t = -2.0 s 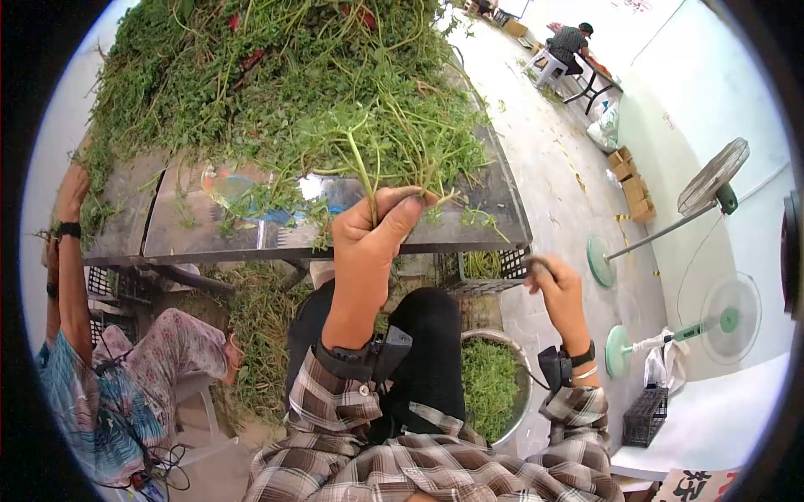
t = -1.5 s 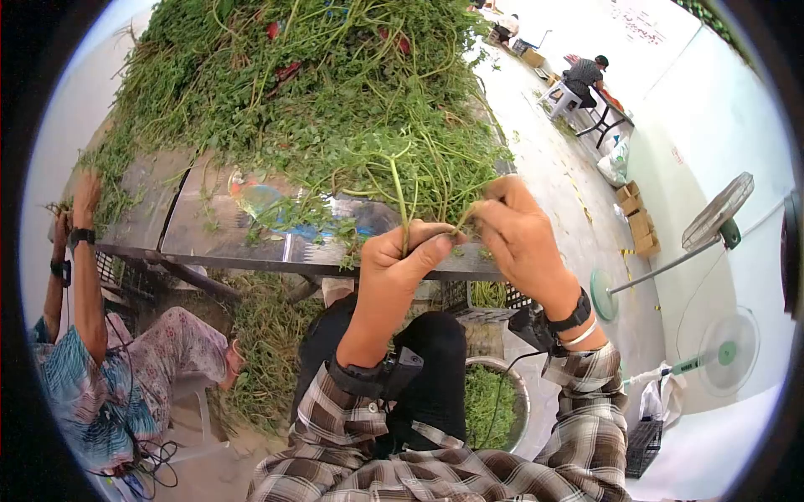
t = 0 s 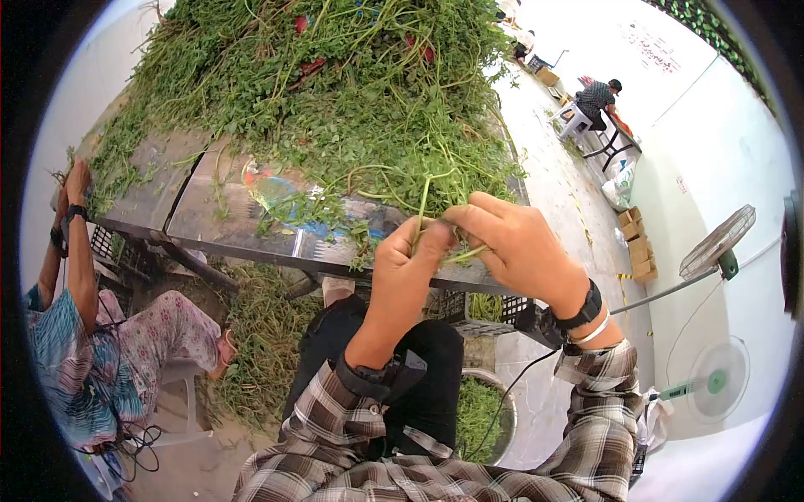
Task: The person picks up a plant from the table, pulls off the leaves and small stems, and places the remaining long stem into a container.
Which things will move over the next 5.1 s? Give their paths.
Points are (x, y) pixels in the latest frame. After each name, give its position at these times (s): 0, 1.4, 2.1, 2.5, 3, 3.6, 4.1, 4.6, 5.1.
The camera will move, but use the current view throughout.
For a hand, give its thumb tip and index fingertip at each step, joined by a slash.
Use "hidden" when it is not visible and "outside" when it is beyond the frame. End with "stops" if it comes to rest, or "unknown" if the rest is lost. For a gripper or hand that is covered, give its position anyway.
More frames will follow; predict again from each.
bunch of long green plant stems: (430, 218) (433, 220) (350, 213) (350, 209) (342, 208) (381, 216) (391, 214) (396, 210) (396, 209)
left hand: (446, 227)/(455, 238) (439, 226)/(445, 244) (329, 201)/(358, 205) (327, 199)/(359, 204) (310, 199)/(355, 206) (415, 215)/(401, 210) (411, 216)/(405, 218) stops
right hand: (476, 242)/(460, 216) (514, 159)/(510, 166) (526, 382)/(526, 375) (510, 256)/(497, 257) (473, 212)/(466, 188) (438, 244)/(436, 209) (434, 247)/(427, 238) (437, 234)/(428, 236) (448, 229)/(438, 234)

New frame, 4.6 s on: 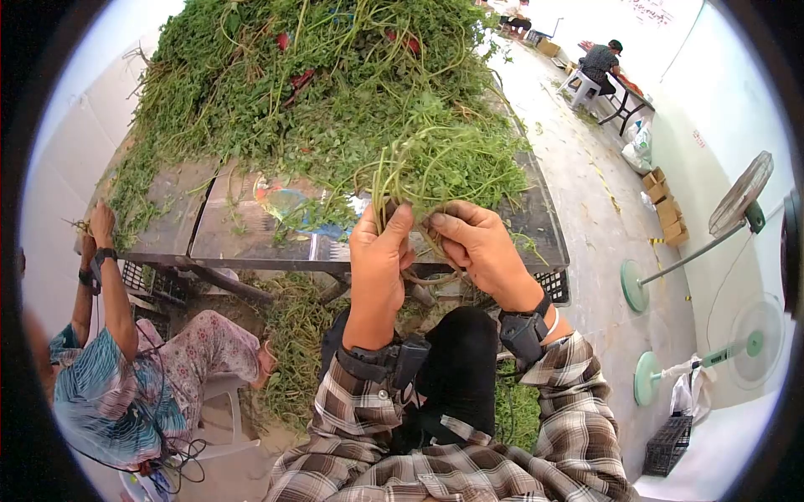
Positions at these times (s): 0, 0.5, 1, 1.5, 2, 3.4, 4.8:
bunch of long green plant stems: (392, 201) (392, 200) (402, 203) (419, 208) (428, 213) (389, 206) (439, 215)
left hand: (407, 206)/(406, 204) (404, 204)/(409, 204) (417, 206)/(425, 205) (434, 216)/(441, 207) (445, 229)/(446, 227) (404, 213)/(412, 240) (449, 229)/(453, 245)
right hand: (437, 218)/(429, 222) (447, 212)/(439, 218) (445, 223)/(439, 217) (447, 218)/(438, 209) (459, 216)/(462, 223) (526, 195)/(526, 188) (498, 190)/(492, 169)

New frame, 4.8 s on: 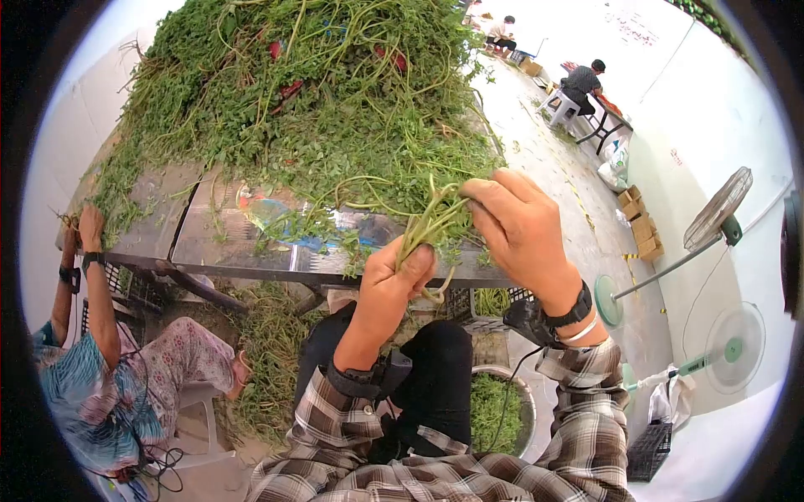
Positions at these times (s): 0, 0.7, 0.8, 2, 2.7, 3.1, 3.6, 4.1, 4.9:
bunch of long green plant stems: (421, 231) (402, 223) (397, 222) (403, 227) (404, 226) (402, 226) stops
handful of green leaves: hidden (530, 189) (537, 188) hidden (487, 212) (484, 218) (456, 225) (473, 225) (482, 222)
left hand: (430, 245)/(433, 260) (411, 236)/(415, 257) (406, 236)/(410, 256) (406, 242)/(415, 249) (407, 243)/(416, 249) (407, 244)/(416, 240) (405, 238)/(412, 251) (404, 238)/(410, 254) (403, 242)/(411, 234)
right hand: (478, 208)/(472, 189) (538, 191)/(531, 185) (550, 186)/(539, 180) (472, 200)/(464, 190) (491, 187)/(481, 181) (479, 187)/(470, 184) (451, 209)/(439, 200) (460, 201)/(452, 187) (490, 176)/(477, 180)

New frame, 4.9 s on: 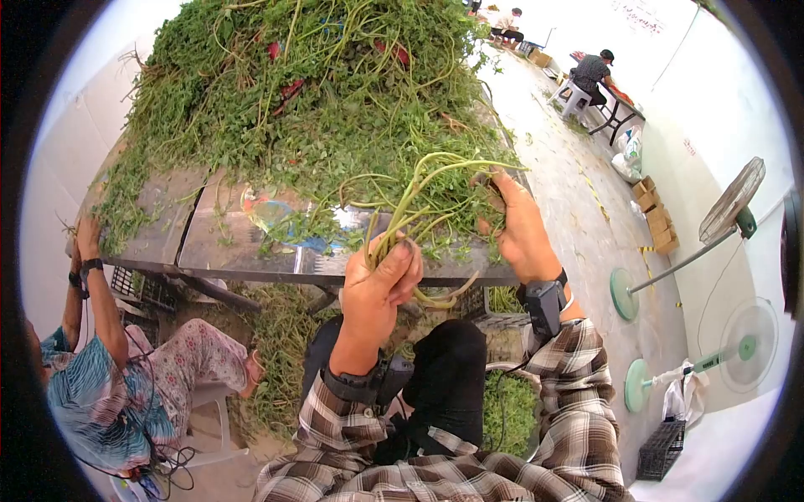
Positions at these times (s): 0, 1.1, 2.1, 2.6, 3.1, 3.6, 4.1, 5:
bunch of long green plant stems: (397, 223) (410, 230) (440, 238) (416, 225) (399, 222) (408, 235) (410, 235) (404, 226)
handful of green leaves: (489, 218) (499, 221) (515, 214) (563, 192) (523, 247) hidden hidden hidden
left hand: (400, 243)/(410, 235) (416, 248)/(420, 267) (440, 263)/(441, 274) (418, 247)/(424, 265) (406, 234)/(415, 254) (433, 244)/(434, 246) (436, 247)/(435, 240) (408, 224)/(433, 228)
right hand: (496, 170)/(483, 175) (503, 176)/(483, 174) (516, 171)/(501, 173) (569, 164)/(559, 166) (526, 219)/(518, 215) (464, 249)/(463, 240) (460, 259)/(461, 251) (534, 401)/(538, 393)

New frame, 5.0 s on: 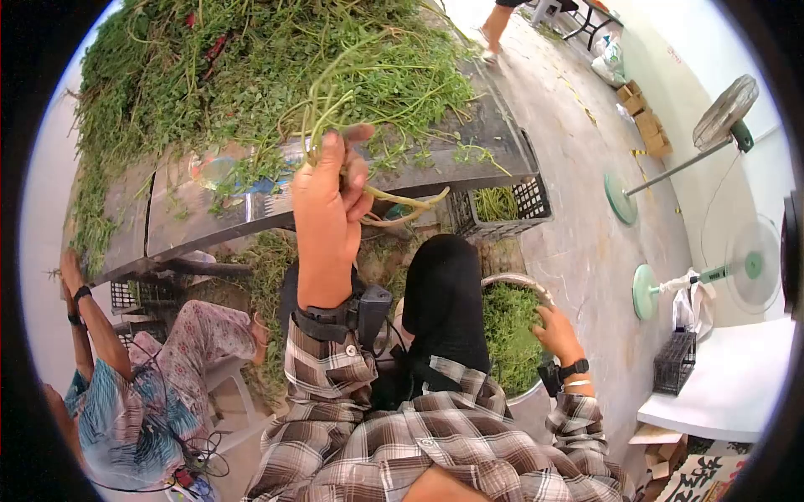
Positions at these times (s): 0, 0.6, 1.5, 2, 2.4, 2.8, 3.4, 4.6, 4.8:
bunch of long green plant stems: (327, 138) (326, 133) (328, 135) (323, 146) (347, 145) (290, 141) (300, 143) (294, 167) (283, 163)
left hand: (329, 133)/(363, 133) (310, 133)/(360, 130) (300, 136)/(354, 135) (330, 139)/(355, 148) (360, 144)/(380, 146) (301, 141)/(326, 140) (298, 143)/(326, 141) (266, 154)/(292, 167) (251, 158)/(280, 170)
right hand: (536, 316)/(539, 306) (409, 199)/(408, 181) (429, 217)/(427, 203) (403, 213)/(396, 201) (389, 188)/(382, 194) (526, 143)/(516, 143) (409, 200)/(403, 183) (414, 172)/(402, 175) (430, 173)/(420, 171)

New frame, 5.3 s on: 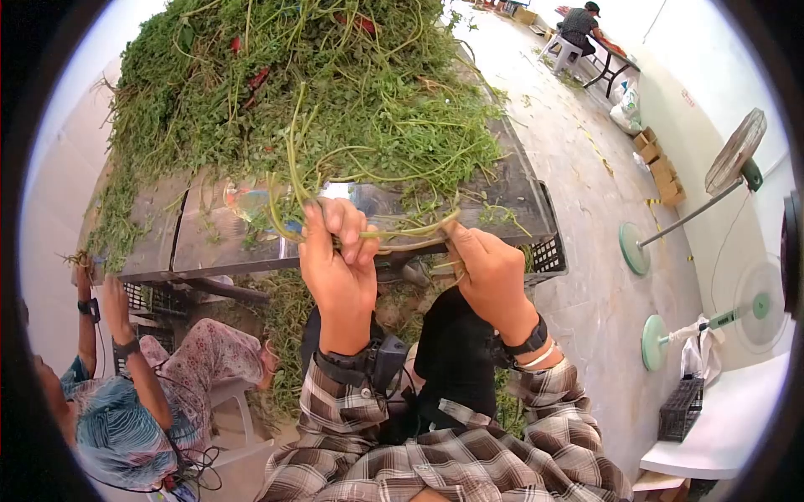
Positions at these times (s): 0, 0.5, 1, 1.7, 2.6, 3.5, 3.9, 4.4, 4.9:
bunch of long green plant stems: (333, 220) (352, 218) (320, 212) (433, 225) (401, 214) (365, 199) (375, 199) (351, 205) (359, 200)
short green stem piece: (445, 265) (469, 258) (487, 261) hidden hidden hidden hidden hidden hidden
bare branched stem: hidden hidden hidden hidden hidden (438, 232) (451, 215) (535, 173) (525, 182)
left hand: (303, 204)/(332, 224) (336, 205)/(361, 228) (317, 205)/(344, 220) (442, 241)/(450, 245) (414, 217)/(419, 211) (350, 199)/(372, 206) (366, 201)/(387, 210) (357, 199)/(373, 212) (368, 202)/(393, 205)
right hand: (456, 248)/(451, 225) (479, 234)/(480, 218) (506, 227)/(496, 226) (450, 202)/(436, 203) (431, 228)/(425, 226) (433, 243)/(423, 227) (442, 214)/(443, 218) (573, 152)/(556, 161) (542, 161)/(532, 174)

